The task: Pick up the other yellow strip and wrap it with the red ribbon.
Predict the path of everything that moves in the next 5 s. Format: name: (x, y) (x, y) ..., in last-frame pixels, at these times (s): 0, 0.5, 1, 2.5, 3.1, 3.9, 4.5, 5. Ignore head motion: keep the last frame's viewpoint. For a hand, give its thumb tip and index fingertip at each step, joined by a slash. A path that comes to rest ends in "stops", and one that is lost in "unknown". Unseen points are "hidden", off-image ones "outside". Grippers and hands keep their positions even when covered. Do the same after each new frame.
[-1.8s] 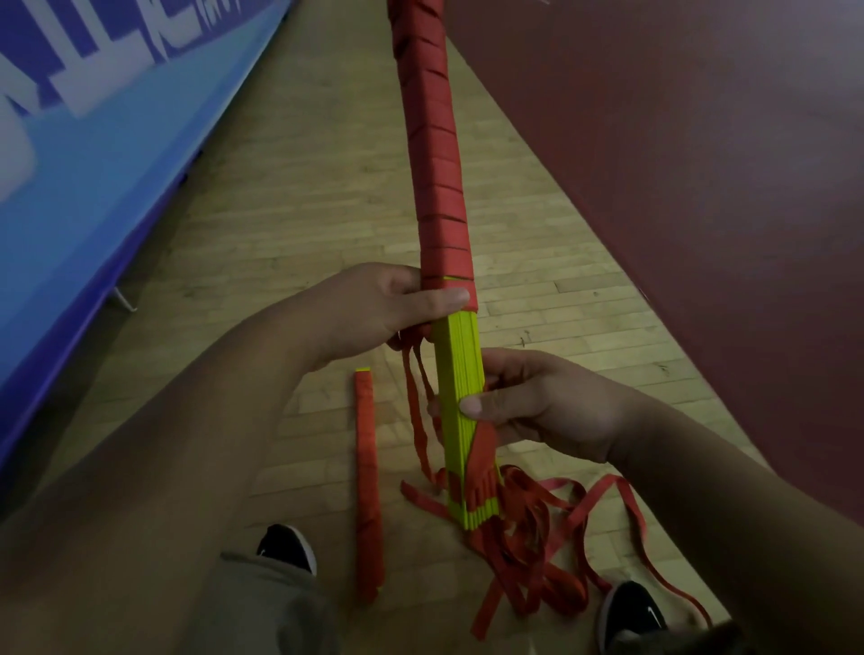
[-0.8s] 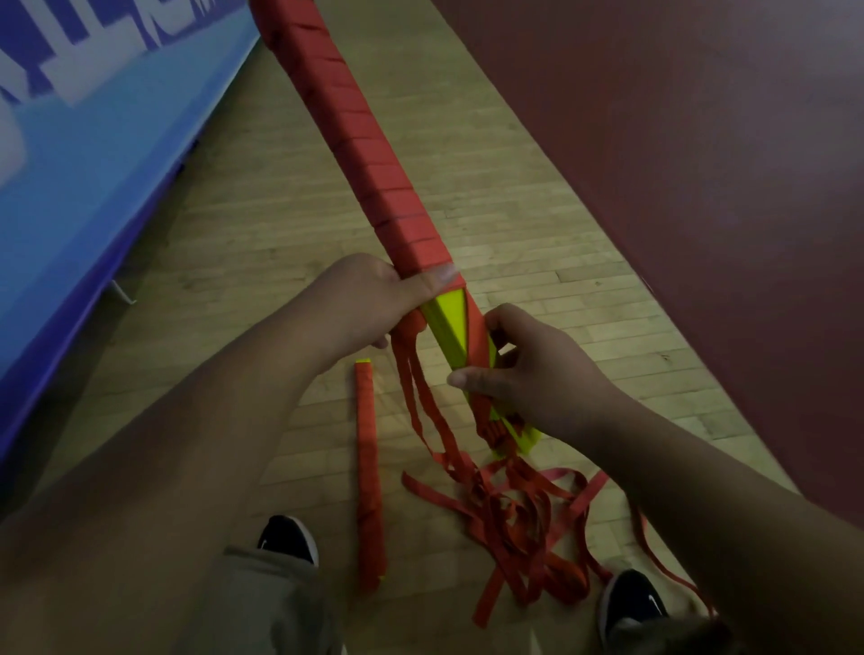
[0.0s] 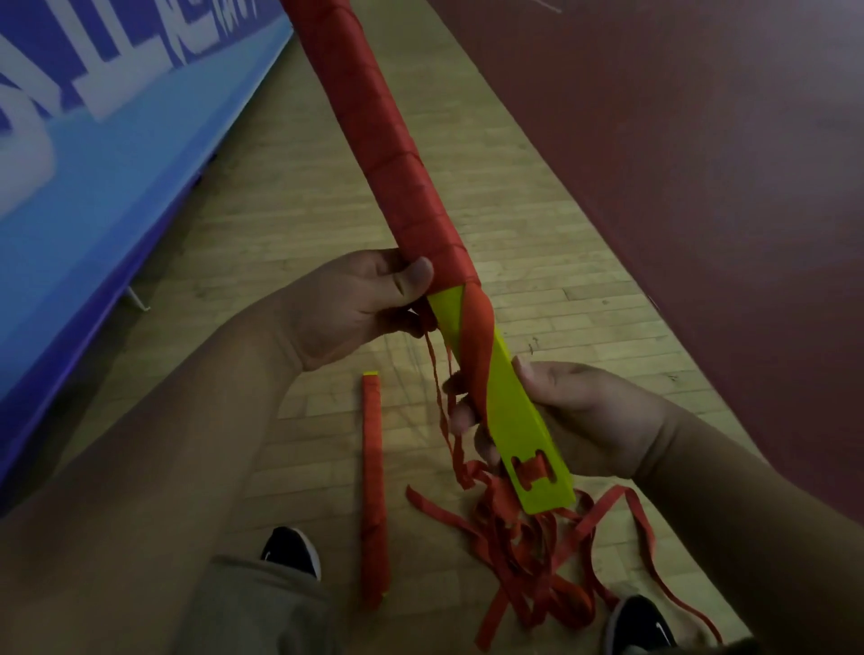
bundle of yellow strips wrapped in red: (435, 250) (436, 241) (436, 252) (541, 334) (551, 348) (546, 353) (546, 351) (546, 333)
long red ribbon: (527, 547) (524, 541) (527, 537) (552, 541) (560, 549) (556, 551) (558, 549) (551, 543)
left hand: (426, 265)/(450, 294) (435, 256)/(433, 315) (450, 274)/(442, 324) (513, 366)/(507, 383) (477, 409)/(498, 378) (480, 411)/(500, 391) (472, 416)/(484, 395) (500, 407)/(498, 383)
right hand: (500, 367)/(443, 396) (492, 352)/(466, 368) (476, 365)/(470, 366) (565, 286)/(545, 290) (569, 289)/(548, 295) (561, 293)/(540, 300) (560, 294)/(541, 300) (543, 302)/(548, 301)

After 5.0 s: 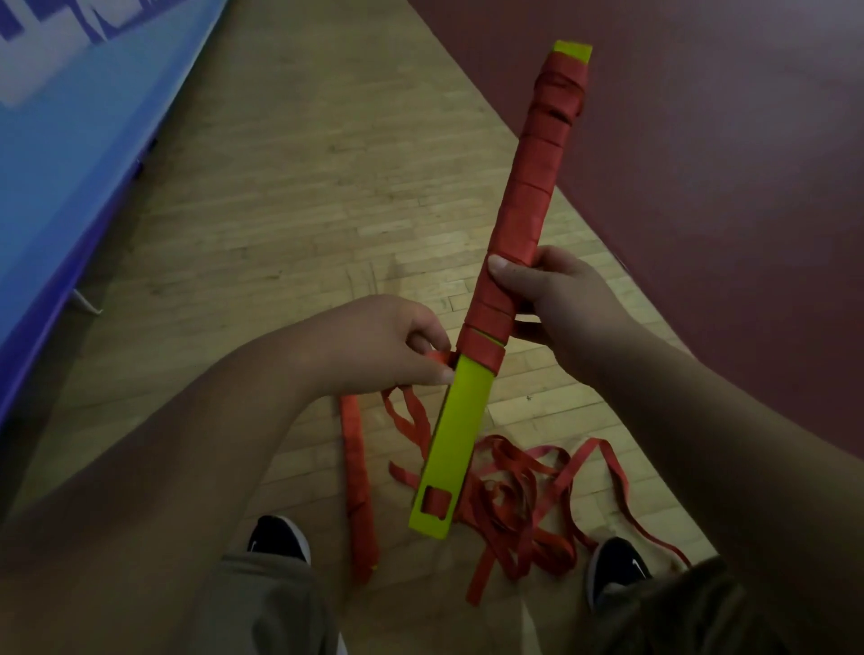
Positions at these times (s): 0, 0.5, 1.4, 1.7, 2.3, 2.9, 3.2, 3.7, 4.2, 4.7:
bundle of yellow strips wrapped in red: (498, 294) (487, 315) (504, 292) (509, 281) (502, 281) (510, 270) (500, 293) (497, 311) (500, 319) (501, 308)
long red ribbon: (513, 500) (510, 500) (515, 503) (515, 501) (518, 502) (517, 501) (526, 501) (544, 504) stops
left hand: (455, 372)/(453, 349) (496, 364)/(450, 362) (498, 400)/(459, 377) (470, 388)/(456, 374) (474, 385)/(455, 372) (486, 413)/(455, 370) (492, 395)/(474, 362) (460, 385)/(470, 377) (472, 394)/(473, 381) (469, 385)/(471, 380)
right hand: (491, 263)/(499, 262) (480, 273)/(498, 272) (477, 276)/(507, 271) (483, 265)/(504, 267) (482, 279)/(503, 260) (471, 266)/(517, 257) (493, 275)/(502, 251) (493, 277)/(482, 262) (501, 271)/(486, 261) (503, 270)/(486, 256)

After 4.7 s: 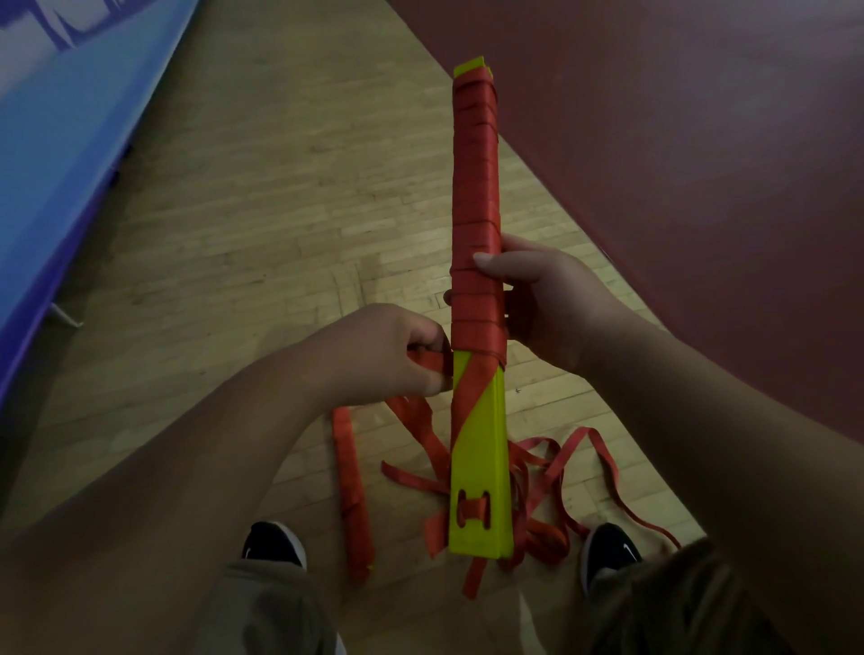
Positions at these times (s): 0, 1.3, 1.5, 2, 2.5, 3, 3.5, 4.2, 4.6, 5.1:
bundle of yellow strips wrapped in red: (478, 304) (488, 260) (490, 288) (493, 288) (484, 289) (501, 276) (503, 283) (482, 275) (473, 269) (495, 263)
long red ribbon: (529, 494) (507, 495) (509, 496) (526, 495) (528, 496) (523, 497) (518, 495) (517, 495) (512, 498) (506, 496)
left hand: (449, 382)/(451, 377) (489, 395)/(440, 367) (487, 392)/(464, 371) (487, 383)/(477, 370) (477, 405)/(440, 404) (486, 408)/(432, 396) (483, 397)/(465, 390) (464, 396)/(448, 401) (475, 398)/(436, 387) (467, 385)/(451, 374)
right hand: (478, 266)/(461, 253) (450, 269)/(512, 227) (460, 268)/(512, 241) (480, 267)/(477, 249) (463, 287)/(481, 260) (464, 275)/(506, 260) (481, 253)/(490, 276) (467, 281)/(468, 272) (448, 288)/(470, 277) (470, 270)/(471, 287)

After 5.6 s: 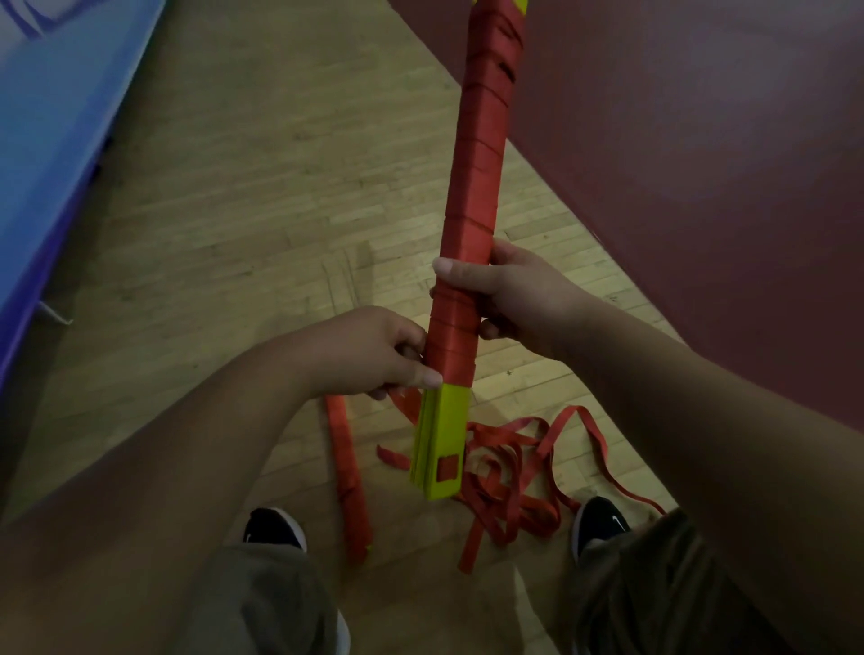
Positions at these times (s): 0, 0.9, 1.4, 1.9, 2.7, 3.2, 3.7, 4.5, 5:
bundle of yellow strips wrapped in red: (467, 250) (477, 255) (475, 239) (468, 263) (475, 248) (474, 242) (480, 248) (491, 269) (471, 242)
left hand: (442, 380)/(437, 376) (444, 364)/(423, 355) (438, 342)/(454, 336) (454, 333)/(472, 348) (436, 359)/(433, 373) (430, 386)/(426, 373) (423, 383)/(422, 376) (471, 386)/(456, 372) (456, 371)/(473, 360)
right hand: (439, 266)/(447, 259) (470, 265)/(474, 262) (483, 204)/(452, 222) (478, 210)/(442, 240) (452, 242)/(451, 235) (439, 259)/(462, 258) (444, 249)/(472, 260) (468, 251)/(476, 268) (469, 234)/(439, 244)

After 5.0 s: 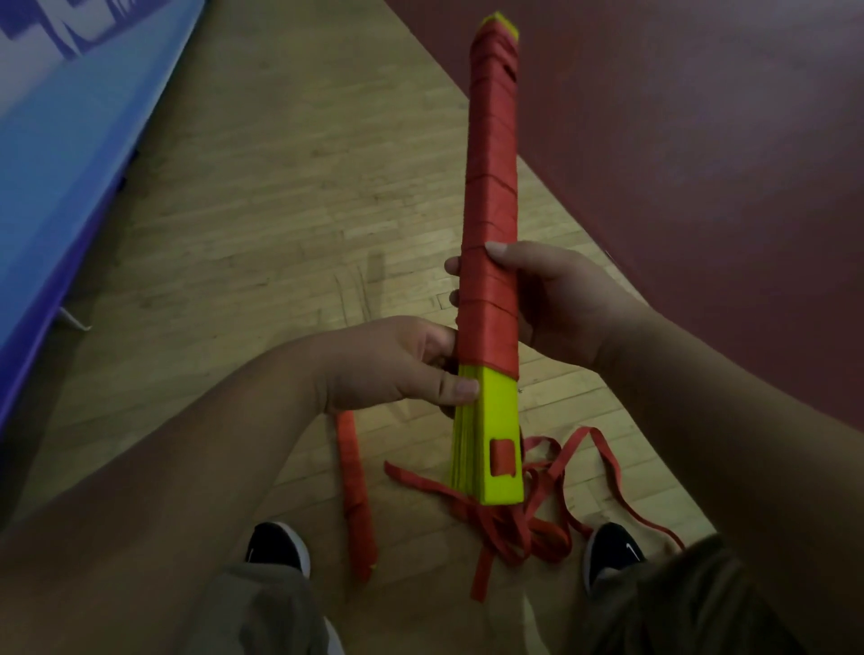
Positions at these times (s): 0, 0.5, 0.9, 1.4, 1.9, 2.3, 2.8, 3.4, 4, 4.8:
bundle of yellow strips wrapped in red: (489, 263) (486, 271) (483, 280) (495, 260) (505, 249) (497, 263) (480, 245) (492, 244) (480, 266) (487, 262)
long red ribbon: (520, 513) (519, 507) (507, 502) (495, 497) (501, 497) (510, 512) (487, 502) (493, 506) (509, 517) (496, 509)
left hand: (471, 393)/(488, 381) (464, 397)/(469, 398) (466, 399)/(437, 406) (494, 397)/(439, 387) (486, 378)/(478, 374) (483, 392)/(482, 379) (454, 410)/(429, 396) (477, 413)/(440, 393) (462, 431)/(472, 414) (451, 454)/(433, 418)
right hand: (487, 255)/(455, 264) (473, 274)/(463, 265) (465, 288)/(471, 279) (464, 266)/(489, 263) (497, 239)/(463, 252) (487, 251)/(453, 253) (451, 285)/(452, 268) (455, 274)/(473, 271) (466, 269)/(449, 271) (448, 285)/(471, 266)

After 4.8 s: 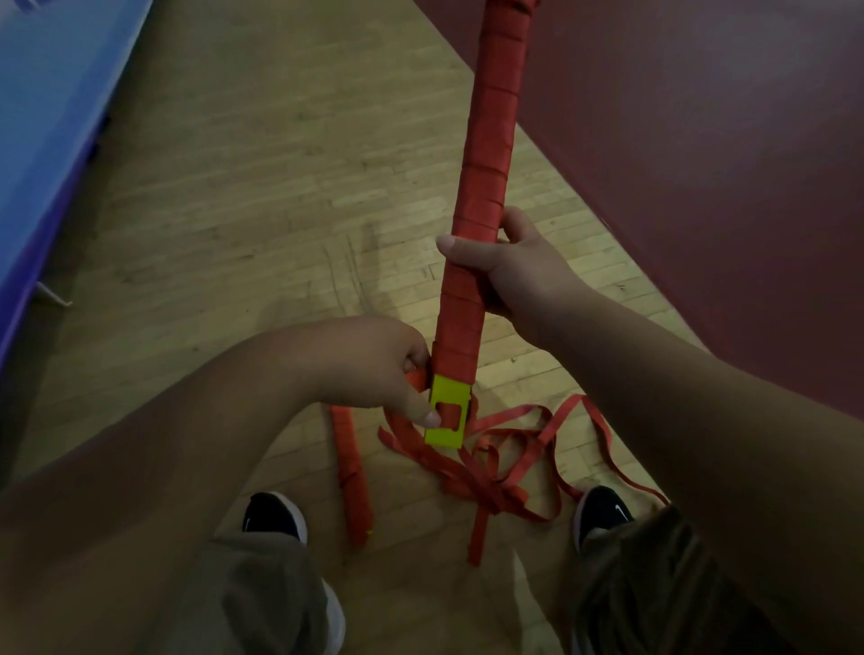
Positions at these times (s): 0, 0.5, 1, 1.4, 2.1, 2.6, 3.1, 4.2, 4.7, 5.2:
bundle of yellow strips wrapped in red: (479, 220) (486, 219) (479, 226) (480, 223) (508, 215) (504, 205) (479, 222) (492, 220) (520, 201) (505, 204)
long red ribbon: (489, 473) (489, 475) (494, 477) (486, 481) (472, 481) (474, 476) (482, 481) (478, 473) (483, 469) (479, 476)
left hand: (442, 420)/(424, 385) (491, 391)/(458, 380) (440, 398)/(461, 379) (445, 382)/(434, 394) (465, 400)/(404, 388) (438, 380)/(442, 365) (444, 395)/(455, 386) (495, 384)/(441, 393) (494, 392)/(428, 370) (475, 385)/(472, 372)
right hand: (437, 246)/(463, 226) (443, 242)/(482, 223) (467, 232)/(433, 237) (456, 234)/(450, 240) (468, 225)/(482, 245) (489, 217)/(490, 224) (464, 219)/(449, 255) (457, 232)/(475, 234) (477, 217)/(502, 226) (486, 208)/(462, 241)

